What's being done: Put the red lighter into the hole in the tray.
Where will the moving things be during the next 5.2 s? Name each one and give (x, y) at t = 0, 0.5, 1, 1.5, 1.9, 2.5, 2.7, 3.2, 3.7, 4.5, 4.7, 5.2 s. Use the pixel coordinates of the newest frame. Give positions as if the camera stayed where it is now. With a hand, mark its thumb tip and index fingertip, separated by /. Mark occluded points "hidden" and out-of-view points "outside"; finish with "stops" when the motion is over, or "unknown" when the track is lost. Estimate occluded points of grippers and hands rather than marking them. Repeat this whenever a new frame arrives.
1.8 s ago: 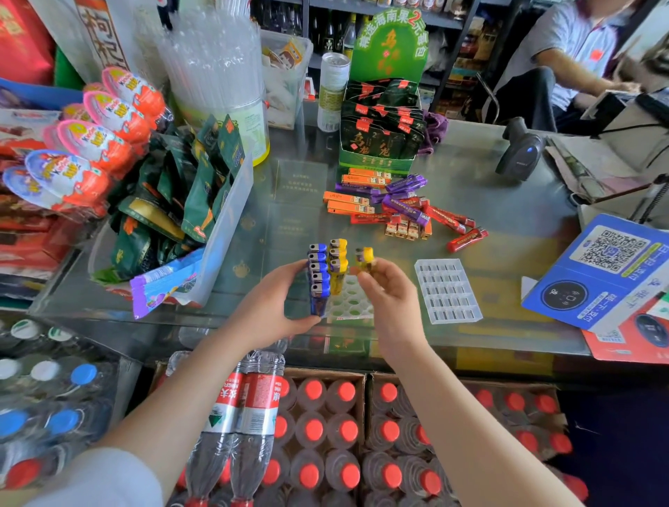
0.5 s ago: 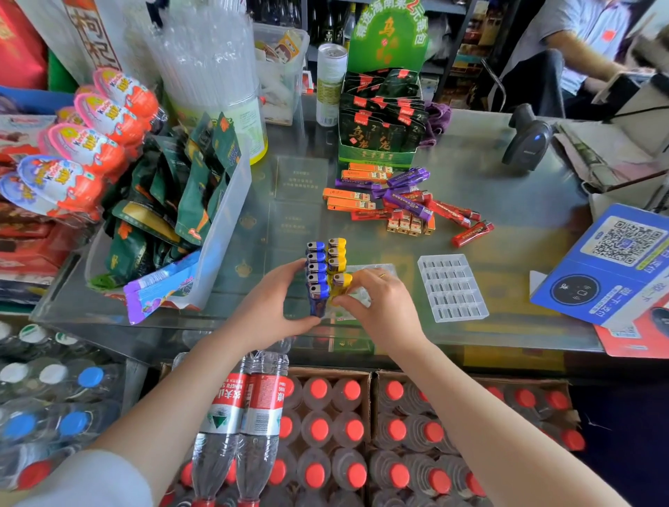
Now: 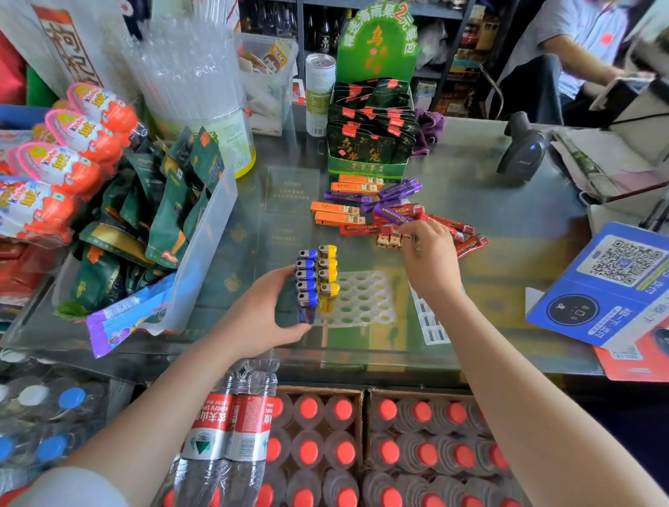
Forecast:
clear plastic tray with round holes: (353, 300) (360, 286) (353, 294) (340, 323) (332, 329) (336, 329) (338, 322) (351, 297) (351, 296) (334, 318) (333, 317) (326, 321)
red lighter: (360, 229) (361, 228) (369, 232) (358, 275) (339, 274) (331, 280) (332, 273) (346, 262) stops
purple lighter: (392, 215) (392, 215) (392, 215) (392, 215) (392, 215) (392, 215) (392, 215) (377, 236) (370, 259) (334, 252) (332, 250) (340, 287)
left hand: (311, 321)/(319, 284) (324, 308)/(325, 265) (313, 319)/(318, 271) (299, 348)/(301, 291) (294, 350)/(297, 293) (296, 347)/(298, 293) (300, 342)/(300, 291) (313, 320)/(318, 274) (312, 320)/(318, 271) (295, 342)/(295, 284) (293, 344)/(291, 282) (293, 340)/(292, 278)
right hand: (410, 238)/(401, 229) (383, 230)/(381, 215) (372, 240)/(370, 237) (349, 271)/(354, 257) (323, 281)/(340, 274) (328, 291)/(336, 286) (329, 287)/(336, 280) (396, 245)/(383, 226) (399, 281)/(381, 264) (340, 259)/(360, 254) (351, 261)/(355, 261) (333, 293)/(336, 292)

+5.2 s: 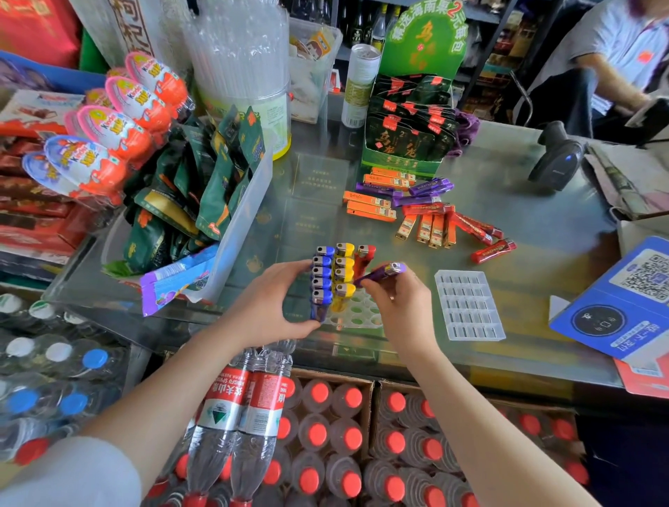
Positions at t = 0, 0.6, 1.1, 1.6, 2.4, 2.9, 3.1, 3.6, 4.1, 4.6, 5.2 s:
clear plastic tray with round holes: (354, 307) (356, 306) (377, 297) (382, 294) (385, 291) (388, 286) (387, 288) (387, 293) (373, 297) (372, 295) (380, 293)
purple lighter: (380, 273) (367, 266) (390, 262) (417, 256) (405, 248) stops
red lighter: (426, 209) (426, 209) (426, 209) (426, 209) (426, 209) (409, 218) (444, 207) (426, 266) (391, 259) (389, 269) (383, 260)
left hand: (321, 323)/(324, 263) (328, 317)/(330, 268) (347, 310)/(354, 266) (346, 310)/(352, 267) (346, 308)/(355, 268) (347, 305)/(354, 260) (346, 307)/(350, 260) (347, 305)/(354, 271) (345, 307)/(349, 254) stops
right hand: (362, 281)/(366, 281) (357, 276)/(373, 271) (381, 274)/(393, 266) (403, 262)/(407, 262) (431, 242)/(417, 229) (425, 222)/(413, 209) (441, 208)/(438, 198) (428, 277)/(435, 267) (387, 275)/(389, 266) (382, 270)/(384, 268) (393, 251)/(408, 237)

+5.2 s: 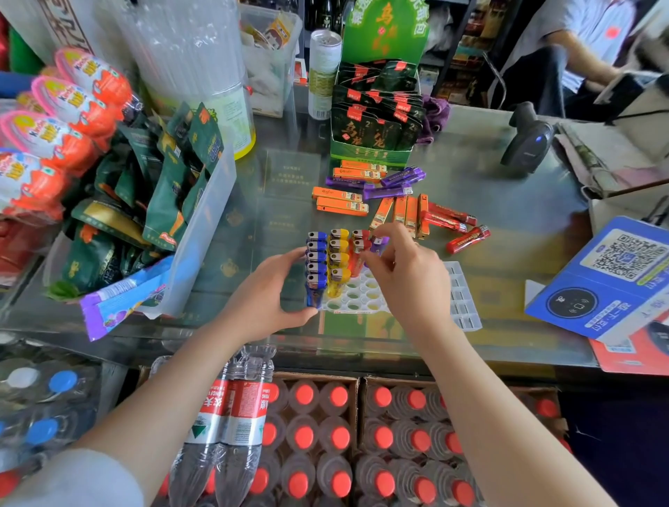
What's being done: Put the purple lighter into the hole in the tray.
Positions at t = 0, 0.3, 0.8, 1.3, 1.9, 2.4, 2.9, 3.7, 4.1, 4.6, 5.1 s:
clear plastic tray with round holes: (353, 292) (360, 287) (358, 276) (357, 278) (351, 293) (347, 295) (348, 293) (347, 293) (348, 295) (350, 291) (353, 276)
purple lighter: (387, 192) (387, 192) (378, 194) (432, 220) (393, 264) (381, 263) (393, 268) (377, 256) (369, 254) (358, 255) (358, 255)
left hand: (320, 307)/(319, 254) (318, 306)/(323, 256) (318, 298)/(327, 247) (318, 296)/(326, 255) (312, 312)/(312, 270) (312, 313)/(314, 267) (311, 312)/(310, 262) (311, 313)/(310, 260) (311, 313)/(313, 266) (312, 313)/(312, 266) (314, 297)/(320, 252)
right hand: (363, 248)/(378, 232) (400, 217)/(397, 216) (396, 195)/(383, 182) (430, 233)/(418, 218) (383, 264)/(386, 257) (369, 266)/(375, 263) (382, 267)/(378, 269) (362, 263)/(371, 251) (360, 268)/(365, 267) (375, 265)/(370, 226) (376, 187)/(358, 174)

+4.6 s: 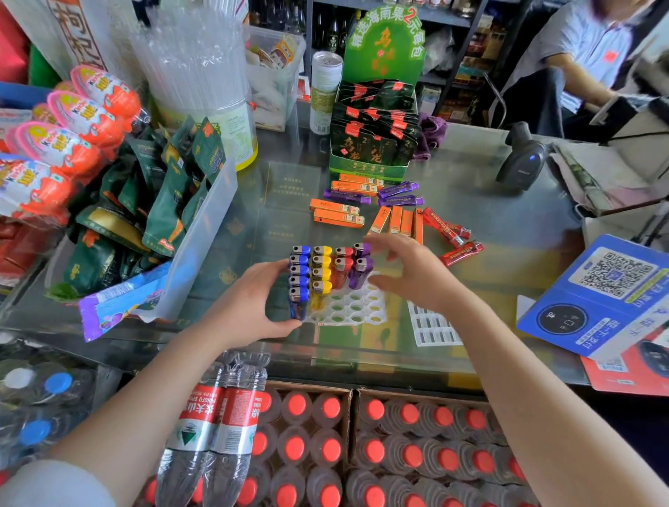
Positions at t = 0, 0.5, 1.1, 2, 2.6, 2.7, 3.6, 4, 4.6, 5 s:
clear plastic tray with round holes: (343, 301) (346, 286) (344, 287) (326, 307) (325, 308) (326, 307) (322, 309) (328, 301) (341, 290) (340, 294)
purple lighter: (347, 198) (345, 196) (389, 194) (362, 288) (352, 280) (351, 280) (347, 279) (354, 273) stops
red lighter: (441, 227) (441, 227) (441, 227) (441, 227) (441, 227) (441, 227) (441, 227) (441, 227) (426, 222) (392, 261)
left hand: (304, 321)/(306, 275) (307, 305)/(314, 261) (303, 304)/(309, 262) (288, 329)/(285, 271) (288, 329)/(283, 271) (288, 329)/(283, 269) (290, 329)/(286, 276) (290, 323)/(292, 280) (302, 312)/(309, 275) (298, 320)/(307, 273)
right hand: (368, 276)/(364, 238) (372, 200)/(355, 187) (392, 201)/(392, 207) (360, 292)/(360, 279) (349, 281)/(353, 282) (347, 285)/(351, 281) (340, 285)/(346, 281) (383, 273)/(382, 257) (431, 226)/(432, 226) (393, 250)/(384, 245)

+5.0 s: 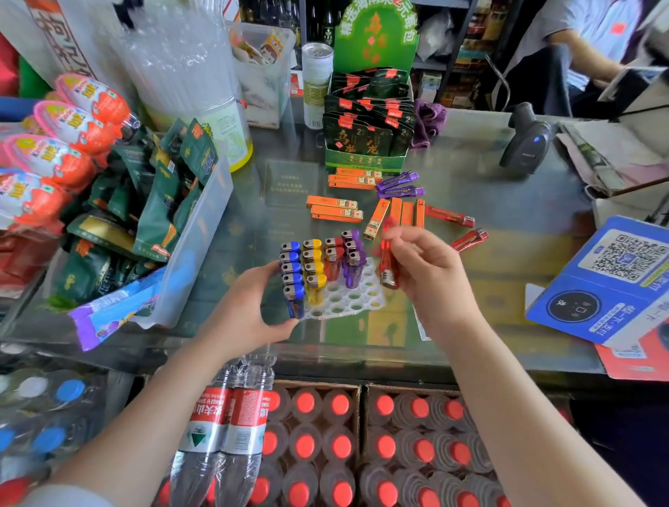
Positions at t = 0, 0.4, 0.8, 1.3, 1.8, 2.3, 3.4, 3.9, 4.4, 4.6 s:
clear plastic tray with round holes: (339, 292) (321, 309) (315, 311) (317, 311) (324, 307) (321, 307) (351, 285) (342, 291) (310, 315) (308, 315)
red lighter: (389, 256) (353, 299) (330, 293) (324, 287) (322, 281) (325, 280) (330, 267) stops
red lighter: (468, 240) (468, 240) (468, 240) (468, 240) (468, 240) (468, 240) (442, 230) (390, 237) (353, 295) (332, 306)
left hand: (298, 320)/(304, 272) (289, 333)/(288, 279) (289, 335)/(283, 276) (288, 334)/(283, 276) (289, 333)/(285, 274) (298, 334)/(285, 265) (319, 313)/(313, 262) (310, 320)/(307, 266) (279, 341)/(271, 278) (279, 340)/(274, 278)
right hand: (390, 244)/(380, 240) (341, 299)/(332, 300) (313, 293)/(330, 291) (315, 289)/(329, 264) (317, 274)/(318, 259) (317, 281)/(331, 256) (463, 250)/(458, 223) (402, 244)/(394, 247) (344, 305)/(344, 300) (323, 317)/(320, 310)

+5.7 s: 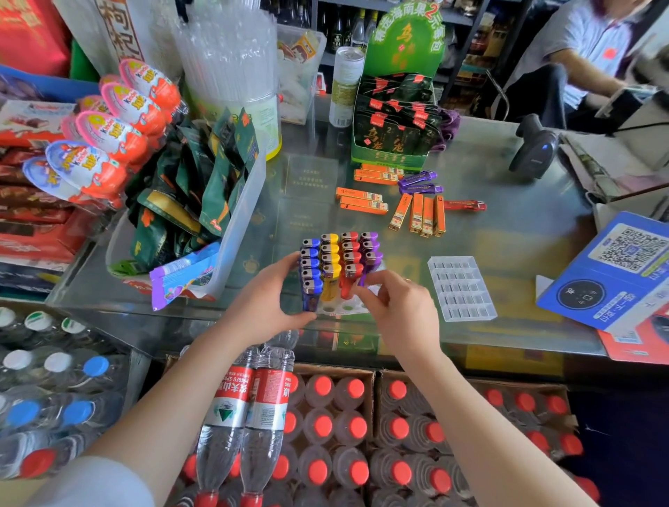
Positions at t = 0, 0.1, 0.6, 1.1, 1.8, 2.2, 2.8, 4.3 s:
clear plastic tray with round holes: (345, 294) (353, 289) (376, 265) (383, 261) (371, 268) (370, 268) (363, 267) (371, 261)
red lighter: (349, 279) (367, 262) stops
red lighter: (464, 205) (464, 205) (456, 204) (468, 212) (420, 253) (393, 262) (376, 261) (367, 264)
left hand: (317, 313)/(318, 253) (317, 311)/(318, 252) (345, 288)/(350, 240) (349, 280)/(355, 236) (350, 305)/(308, 238) (359, 297)/(329, 242) (343, 285)/(334, 230) (338, 285)/(342, 231)
right hand: (354, 284)/(367, 284) (380, 266)/(392, 280) (466, 215)/(457, 200) (471, 220)/(454, 209) (410, 260)/(407, 248) (382, 270)/(384, 265) (369, 273)/(378, 264) (425, 185)/(425, 181)

